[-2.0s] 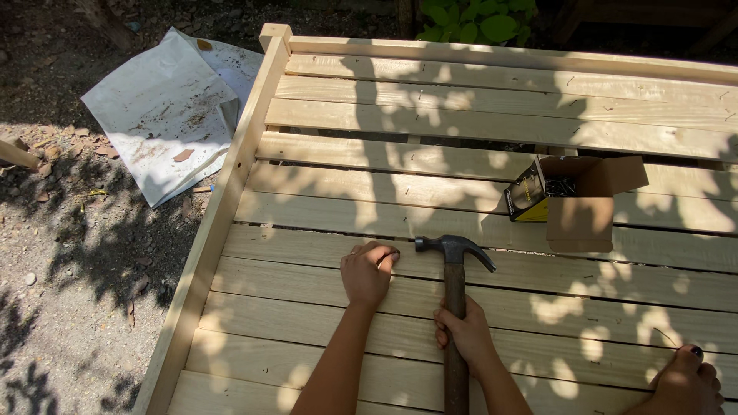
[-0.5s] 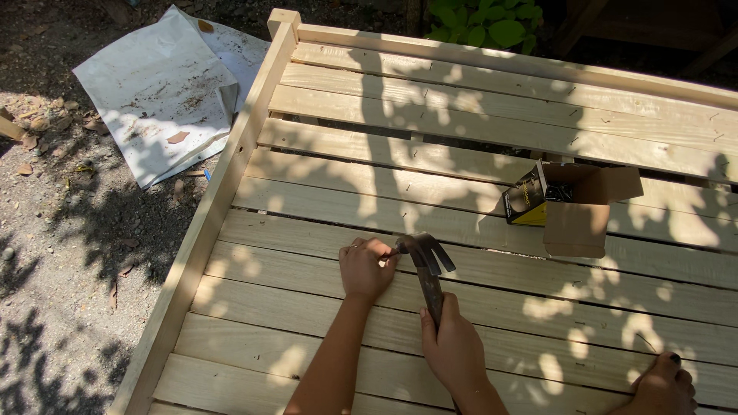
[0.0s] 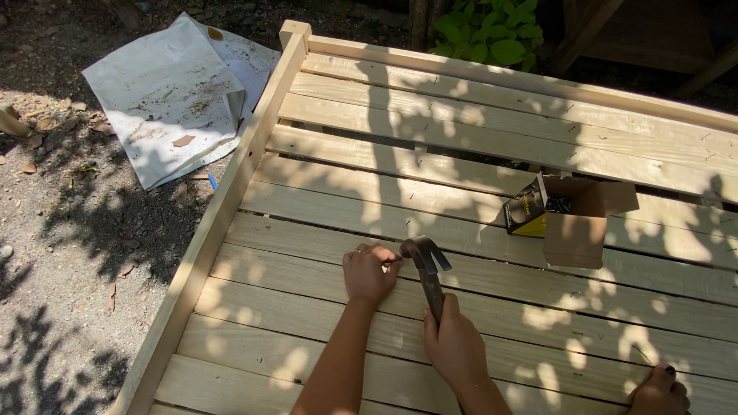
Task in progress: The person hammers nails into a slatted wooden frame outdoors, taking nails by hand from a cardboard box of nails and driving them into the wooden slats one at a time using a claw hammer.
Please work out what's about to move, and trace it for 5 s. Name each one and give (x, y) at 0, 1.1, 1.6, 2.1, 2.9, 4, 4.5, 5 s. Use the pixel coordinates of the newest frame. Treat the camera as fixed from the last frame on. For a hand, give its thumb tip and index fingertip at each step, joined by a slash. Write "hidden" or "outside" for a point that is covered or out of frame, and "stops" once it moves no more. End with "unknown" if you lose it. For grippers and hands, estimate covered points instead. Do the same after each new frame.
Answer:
claw hammer with wooden handle: (434, 295) (438, 295) (424, 298) (430, 299) (427, 298) (464, 298) (440, 253) (427, 250)
left hand: (398, 262)/(393, 266) (384, 255)/(378, 244) (382, 256)/(376, 247) (384, 255)/(373, 242) (386, 253)/(381, 254) (483, 221)/(488, 214) (539, 214)/(545, 207) (533, 204)/(531, 207)
right hand: (425, 309)/(438, 308) (429, 312)/(440, 312) (419, 319)/(431, 322) (423, 319)/(434, 318) (425, 312)/(436, 315) (441, 301)/(443, 304) (647, 364)/(650, 379) (641, 367)/(646, 375)

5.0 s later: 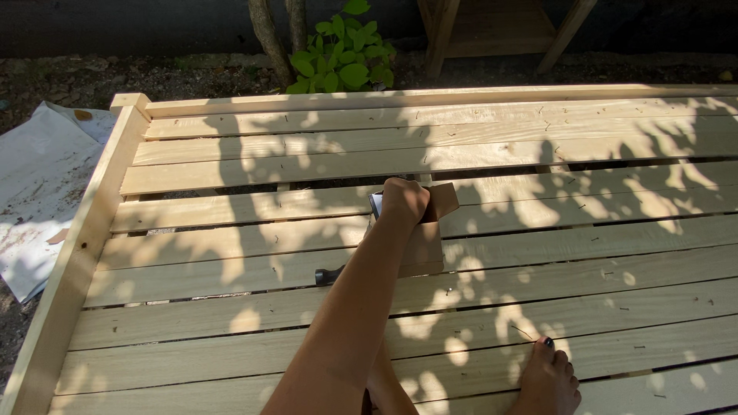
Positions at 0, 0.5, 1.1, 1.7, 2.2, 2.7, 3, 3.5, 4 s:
claw hammer with wooden handle: (330, 277) (362, 343) (367, 317) (369, 318) (372, 323) stops
small metal nail: hidden hidden (297, 273) (271, 317) (277, 326) (279, 330) stops
left hand: (411, 205)/(412, 208) (419, 207)/(421, 201) (300, 273)/(298, 269) (272, 320)/(273, 314) (277, 327)/(276, 322) (280, 331)/(280, 329) stops
right hand: (538, 333)/(548, 337) (541, 329)/(549, 339) (353, 320)/(354, 324) (350, 313)/(354, 319) (353, 319)/(357, 322) stops

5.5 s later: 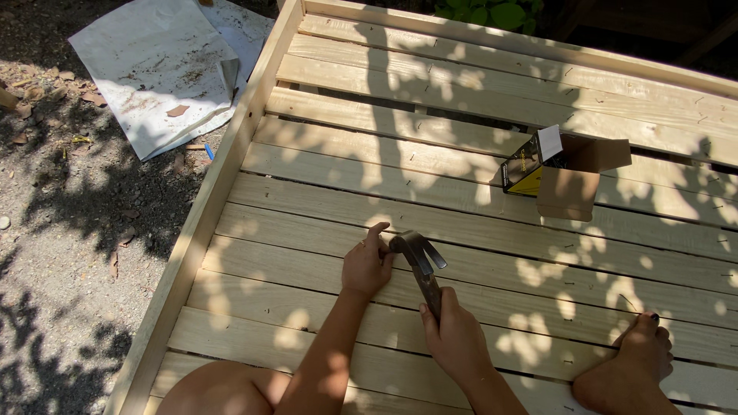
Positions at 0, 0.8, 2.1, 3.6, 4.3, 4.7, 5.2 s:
claw hammer with wooden handle: (431, 293) (445, 291) (424, 276) (443, 289) (458, 270) (492, 271) (475, 283)
left hand: (391, 255)/(385, 226) (372, 241)/(369, 237) (368, 239)/(366, 240) (367, 240)/(366, 240) (367, 237)/(366, 237) (409, 228)/(408, 220) (558, 172)/(559, 174)
right hand: (421, 306)/(435, 307) (433, 305)/(444, 306) (418, 291)/(432, 286) (429, 302)/(436, 312) (442, 276)/(449, 284) (470, 270)/(479, 275) (462, 259)/(457, 265)

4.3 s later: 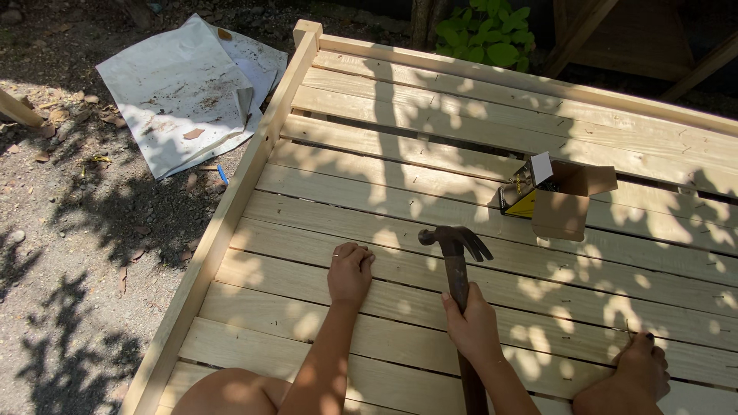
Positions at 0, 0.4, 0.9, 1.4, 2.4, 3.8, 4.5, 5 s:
claw hammer with wooden handle: (459, 288) (492, 291) (476, 302) (464, 311) (482, 282) (491, 285) (491, 289) (488, 294)
left hand: (371, 256)/(370, 255) (412, 247)/(411, 239) (551, 196)/(553, 199) (525, 194)/(525, 194) (559, 167)/(544, 173) (385, 293)/(380, 294) (383, 297)/(383, 298) (388, 300)/(382, 303)
right hand: (444, 294)/(450, 302) (470, 289)/(480, 294) (463, 278)/(459, 285) (625, 344)/(626, 354) (461, 276)/(464, 286) (476, 271)/(477, 275) (477, 274)/(477, 279) (472, 284)/(476, 290)

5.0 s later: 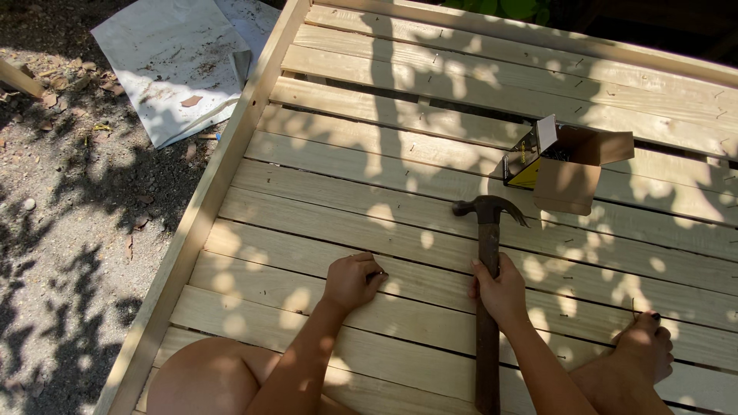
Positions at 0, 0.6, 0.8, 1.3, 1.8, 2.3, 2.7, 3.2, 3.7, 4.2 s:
claw hammer with wooden handle: (489, 271) (447, 299) (433, 301) (435, 303) (450, 294) (444, 305) (448, 308) (442, 305) (433, 302) (443, 303)
left hand: (384, 274)/(379, 277) (387, 274)/(381, 275) (382, 275)/(377, 273) (386, 273)/(377, 273) (390, 281)/(380, 268) (365, 245)/(347, 216) stops
right hand: (472, 261)/(477, 266) (439, 312)/(455, 307) (431, 320)/(446, 318) (428, 317)/(443, 311) (442, 311)/(456, 312) (438, 325)/(453, 316) (441, 328)/(449, 312) (438, 322)/(450, 309) (434, 316)/(442, 304) (440, 316)/(450, 305)

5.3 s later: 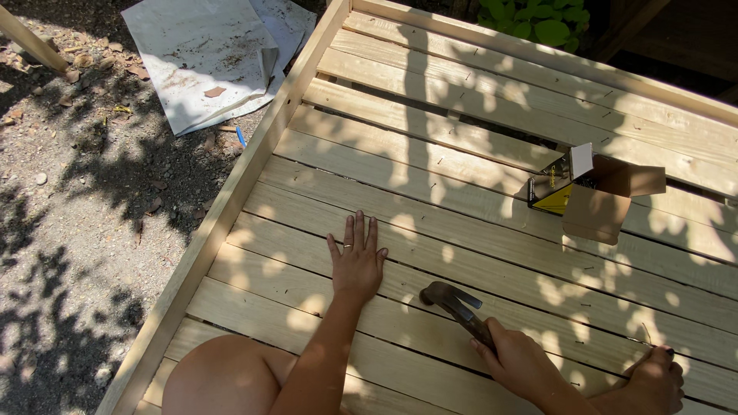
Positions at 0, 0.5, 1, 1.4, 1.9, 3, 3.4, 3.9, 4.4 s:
claw hammer with wooden handle: (473, 324) (465, 313) (466, 313) (496, 275) (575, 287) outside (689, 202) (707, 214) (636, 180)
left hand: (384, 247)/(372, 219) (384, 248)/(372, 220) (385, 245)/(374, 215) (383, 225)/(372, 207) (457, 190)/(449, 168) (557, 173)/(555, 170) (614, 167)/(622, 169) (563, 183)/(560, 185) (552, 182)/(552, 183)
right hand: (468, 342)/(484, 337) (461, 336)/(469, 327) (456, 330)/(466, 323) (478, 279)/(492, 293) (551, 235)/(555, 240) outside (676, 167)/(685, 161) (681, 207)/(686, 184) (619, 162)/(625, 163)

